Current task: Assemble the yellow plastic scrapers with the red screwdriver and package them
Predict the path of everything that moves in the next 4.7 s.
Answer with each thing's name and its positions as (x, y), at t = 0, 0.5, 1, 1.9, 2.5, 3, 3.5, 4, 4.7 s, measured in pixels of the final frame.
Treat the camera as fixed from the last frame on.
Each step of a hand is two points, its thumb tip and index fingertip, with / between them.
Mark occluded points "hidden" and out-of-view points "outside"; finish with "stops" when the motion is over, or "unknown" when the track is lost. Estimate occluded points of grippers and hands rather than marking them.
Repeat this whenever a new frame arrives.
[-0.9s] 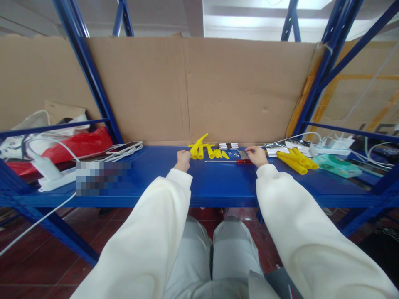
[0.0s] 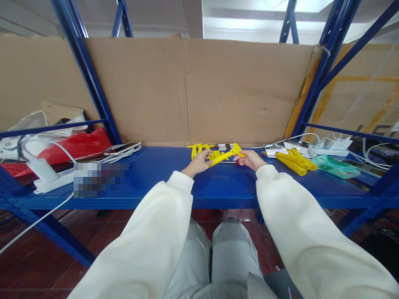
yellow plastic scraper handle: (223, 156) (215, 157) (203, 160) stops
metal scraper blade: (242, 156) (242, 156) (242, 156) (242, 156) (242, 156) (242, 155) (227, 149) (219, 155) (222, 156)
red-handled screwdriver: (236, 162) (236, 162) (236, 163) (250, 163) (253, 163) stops
left hand: (211, 161)/(213, 153) (215, 162)/(224, 156) (205, 161)/(209, 152) (206, 162)/(210, 154) (206, 163)/(210, 154) (206, 163)/(211, 154) (206, 163)/(212, 155) (207, 163)/(212, 154) (209, 163)/(216, 155)
right hand: (237, 152)/(233, 152) (225, 155)/(222, 157) (237, 160)/(234, 161) (244, 157)/(249, 156) (245, 156)/(251, 155) (244, 155)/(250, 154) (232, 152)/(233, 154) (222, 161)/(224, 162) (219, 160)/(223, 163)

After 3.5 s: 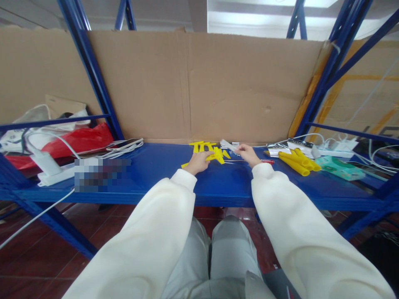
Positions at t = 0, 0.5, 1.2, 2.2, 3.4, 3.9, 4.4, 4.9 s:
metal scraper blade: (229, 147) (221, 153) (224, 154) (230, 162) (230, 162) (230, 161) (227, 157) (221, 154)
left hand: (208, 161)/(214, 153) (209, 160)/(214, 152) (211, 161)/(218, 153) (215, 164)/(229, 160) (215, 165)/(230, 156) (213, 163)/(229, 158) (211, 162)/(226, 154) (206, 162)/(220, 152)
right hand: (234, 151)/(235, 152) (224, 159)/(226, 161) (221, 159)/(225, 161) (223, 152)/(229, 157) (224, 151)/(229, 156) (225, 150)/(228, 155) (239, 148)/(237, 149) (228, 154)/(229, 154)

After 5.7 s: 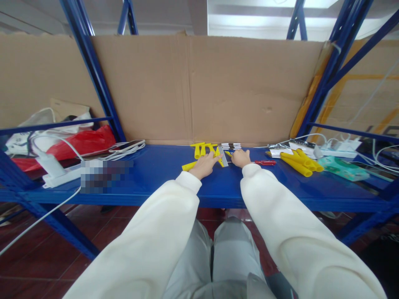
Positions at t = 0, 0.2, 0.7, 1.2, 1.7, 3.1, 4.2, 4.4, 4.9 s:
small yellow clamp plate: (228, 154) (230, 155) (237, 145) (241, 153) (235, 154) (229, 156) (228, 155) (227, 154) (221, 156)
right hand: (233, 156)/(233, 156) (234, 157)/(233, 157) (241, 142)/(240, 144) (237, 147)/(238, 147) (232, 151)/(232, 150) (222, 151)/(228, 156) (226, 153)/(229, 151) (224, 153)/(227, 153) (223, 154)/(219, 154)

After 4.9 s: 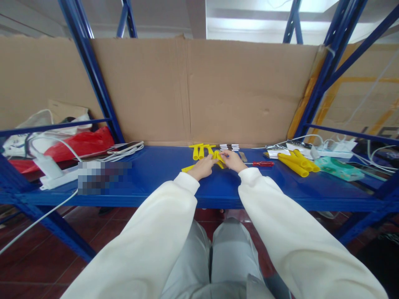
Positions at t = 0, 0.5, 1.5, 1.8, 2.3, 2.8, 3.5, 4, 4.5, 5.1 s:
small yellow clamp plate: (219, 157) (218, 156) (219, 158) (220, 159) (221, 157) (221, 157) (226, 161) stops
left hand: (210, 165)/(218, 161) (210, 165)/(218, 160) (210, 165)/(217, 159) (210, 164)/(217, 159) (211, 163)/(217, 156) (211, 163)/(220, 157) (217, 165)/(223, 158) (218, 166)/(226, 161) stops
right hand: (221, 155)/(217, 155) (217, 158)/(215, 159) (221, 158)/(214, 159) (221, 157)/(218, 157) (218, 160)/(221, 159) (217, 159)/(222, 160) (238, 158)/(232, 155) (232, 159)/(227, 155) (231, 158)/(227, 157) (229, 153)/(229, 154)

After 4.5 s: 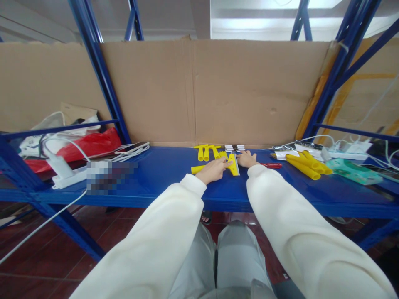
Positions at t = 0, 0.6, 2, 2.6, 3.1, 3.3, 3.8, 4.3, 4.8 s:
small metal screw: hidden (238, 153) (229, 157) (229, 156) (230, 155) hidden hidden hidden hidden
left hand: (224, 166)/(232, 163) (223, 166)/(232, 163) (222, 167)/(231, 163) (221, 167)/(230, 162) (221, 166)/(230, 163) (222, 166)/(230, 163) (220, 164)/(228, 159) (220, 165)/(225, 154) (217, 165)/(224, 154)
right hand: (236, 159)/(232, 157) (235, 153)/(235, 155) (230, 157)/(229, 159) (231, 156)/(228, 156) (229, 156)/(229, 153) (230, 152)/(231, 149) (224, 161)/(228, 161) stops

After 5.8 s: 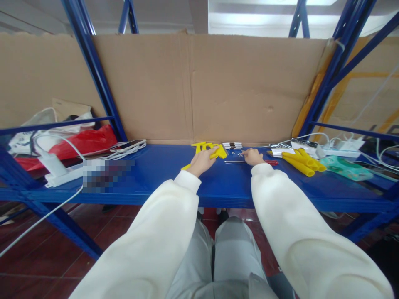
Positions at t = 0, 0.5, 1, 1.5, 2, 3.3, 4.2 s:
small metal screw: hidden hidden (240, 156) (239, 158) (237, 154) (226, 155) (225, 156)
left hand: (214, 158)/(216, 146) (215, 161)/(219, 150) (214, 162)/(219, 150) (215, 162)/(219, 151) (219, 155)/(224, 151) (221, 160)/(219, 158) (221, 160)/(218, 158)
right hand: (245, 156)/(239, 154) (244, 157)/(237, 155) (241, 157)/(239, 158) (240, 160)/(239, 160) (234, 151)/(236, 152) (223, 154)/(227, 156) (222, 155)/(227, 155)

